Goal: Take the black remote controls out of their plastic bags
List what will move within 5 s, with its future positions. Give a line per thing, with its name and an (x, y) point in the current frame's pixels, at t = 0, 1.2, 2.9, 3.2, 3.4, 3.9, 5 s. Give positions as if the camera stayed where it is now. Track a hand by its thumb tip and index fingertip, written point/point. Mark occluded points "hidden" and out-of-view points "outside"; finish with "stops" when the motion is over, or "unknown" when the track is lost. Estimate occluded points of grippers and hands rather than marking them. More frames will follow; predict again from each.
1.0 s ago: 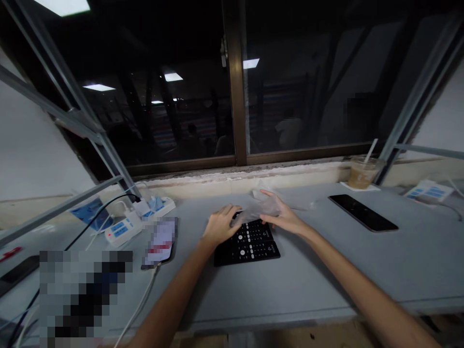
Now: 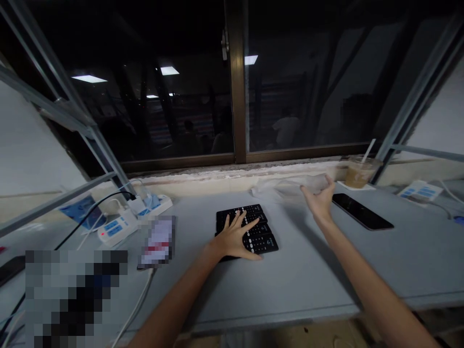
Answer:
black remote control: (252, 247) (229, 216) (217, 210) (217, 209) (217, 211) (213, 201) (263, 193)
black remote control: (251, 234) (223, 210) (209, 207) stops
pair of black remote controls: (241, 216) (210, 204) (199, 202) stops
clear plastic bag: hidden (273, 197) (235, 231) (233, 231) (229, 234) (229, 233) (238, 224)
left hand: (261, 264)/(259, 219) (239, 220)/(225, 199) (209, 209)/(204, 205) (217, 211)/(208, 201) (219, 217)/(216, 207) (215, 210)/(212, 197) (239, 226)/(243, 224)

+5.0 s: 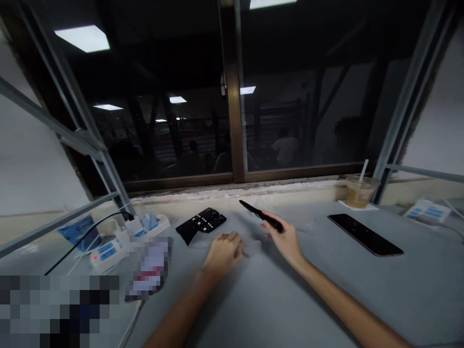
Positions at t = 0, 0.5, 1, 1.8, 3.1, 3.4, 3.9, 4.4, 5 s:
black remote control: (261, 215) (245, 218) (251, 222) (264, 216) (264, 224) (262, 230) (252, 237) (234, 259) (240, 253)
clear plastic bag: (236, 248) (233, 250) (217, 250) (206, 255) (203, 252) (205, 258) (208, 260) (216, 267) (216, 266)
left hand: (238, 250)/(242, 248) (246, 258)/(251, 242) (238, 245)/(245, 244) (242, 249)/(239, 240) (233, 241)/(230, 235) (242, 246)/(238, 240) (240, 253)/(235, 249) (253, 262)/(251, 247) (258, 258)/(250, 239)
right hand: (266, 222)/(263, 212) (264, 237)/(246, 237) (270, 237)/(251, 237) (280, 229)/(263, 226) (278, 217)/(277, 215) (274, 218)/(274, 219) (263, 227)/(255, 229) (246, 249)/(241, 246) (253, 233)/(245, 240)

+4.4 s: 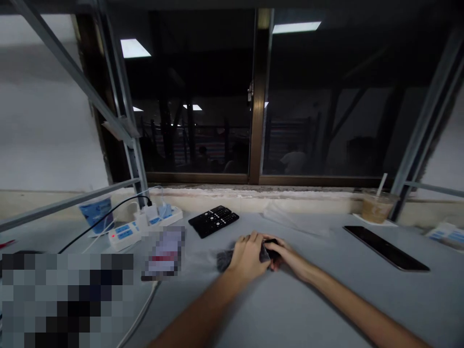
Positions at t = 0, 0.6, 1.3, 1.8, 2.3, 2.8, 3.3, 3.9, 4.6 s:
black remote control: (248, 253) (265, 246) (269, 236) (270, 244) (263, 249) (256, 255) (249, 253) (237, 253) (237, 242)
clear plastic bag: (232, 257) (247, 252) (267, 239) (274, 246) (275, 252) (274, 257) (271, 255) (250, 255) (246, 244)
left hand: (270, 258)/(267, 243) (277, 252)/(267, 233) (260, 246)/(257, 231) (254, 252)/(258, 232) (251, 249)/(253, 230) (267, 253)/(259, 238) (271, 258)/(260, 245) (258, 243)/(261, 239) (231, 219)/(229, 216)
right hand: (264, 242)/(257, 241) (272, 227)/(262, 234) (285, 221)/(279, 221) (284, 228)/(274, 225) (278, 237)/(271, 236) (271, 240)/(270, 242) (264, 243)/(260, 241) (299, 228)/(292, 217) (305, 228)/(300, 222)

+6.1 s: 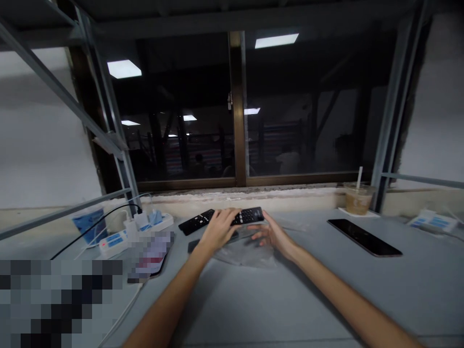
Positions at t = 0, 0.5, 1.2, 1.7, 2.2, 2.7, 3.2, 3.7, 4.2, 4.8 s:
black remote control: (207, 243) (207, 243) (207, 243) (207, 243) (207, 243) (207, 243) (217, 230) (213, 229) stops
black remote control: (241, 217) (256, 231) (261, 228) (264, 225) (267, 223) (268, 223) (265, 222) (271, 208) (257, 211) (257, 209)
clear plastic bag: (208, 243) (208, 243) (208, 243) (208, 243) (208, 243) (208, 243) (221, 229) (217, 228) stops
clear plastic bag: (243, 254) (243, 254) (243, 254) (236, 258) (227, 254) (223, 257) (213, 257) (211, 248) (209, 248) (207, 247)
left hand: (239, 225)/(242, 210) (257, 241)/(258, 231) (262, 251)/(258, 222) (273, 279)/(268, 258) (260, 253)/(255, 258) (256, 252)/(236, 232) (241, 240)/(239, 229) (235, 228)/(234, 230) (238, 235)/(233, 229) (237, 229)/(233, 232)
right hand: (260, 214)/(253, 217) (262, 224)/(260, 235) (275, 223)/(271, 228) (277, 222)/(274, 228) (279, 222)/(276, 226) (279, 223)/(276, 226) (280, 220)/(276, 225) (274, 212)/(274, 210) (264, 224)/(258, 211) (276, 226)/(258, 215)

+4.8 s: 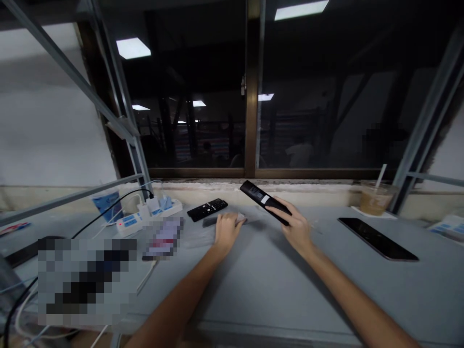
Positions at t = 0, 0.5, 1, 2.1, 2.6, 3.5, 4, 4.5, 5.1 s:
black remote control: (266, 202) (273, 206) (275, 210) (277, 219) (270, 223) (249, 232) (260, 223) (260, 218) (258, 218)
clear plastic bag: (214, 235) (218, 233) (214, 233) (218, 234) (222, 239) (222, 234) (234, 230) (237, 224) (241, 224)
left hand: (244, 220)/(240, 223) (245, 225)/(244, 227) (243, 225)/(244, 220) (256, 231)/(252, 228) (257, 239)/(251, 234) (258, 237)/(254, 227) (254, 233)/(251, 221) (247, 231)/(247, 220) (247, 230)/(246, 220)
right hand: (284, 221)/(266, 208) (279, 209)/(286, 199) (291, 201)/(293, 195) (293, 204)/(292, 211) (288, 204)/(282, 206) (261, 224)/(256, 218) (275, 210)/(268, 212) (283, 205)/(277, 212) (280, 205)/(271, 212)

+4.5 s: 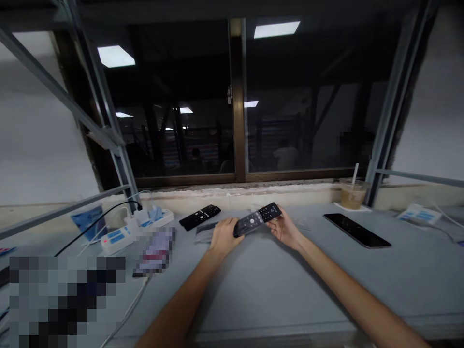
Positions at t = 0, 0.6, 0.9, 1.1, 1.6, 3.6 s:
black remote control: (254, 221) (252, 221) (251, 224) (252, 225) (255, 226) (211, 240)
clear plastic bag: (232, 229) (235, 229) (238, 229) (239, 231) (241, 233) (208, 241)
left hand: (242, 235)/(241, 224) (242, 234)/(240, 225) (241, 235)/(239, 225) (242, 239)/(239, 228) (242, 244)/(239, 232) (251, 236)/(253, 235)
right hand: (274, 207)/(269, 214) (271, 207)/(264, 214) (260, 218)/(261, 215) (260, 217)/(261, 215) (262, 220)/(264, 215) (201, 228)/(194, 220)

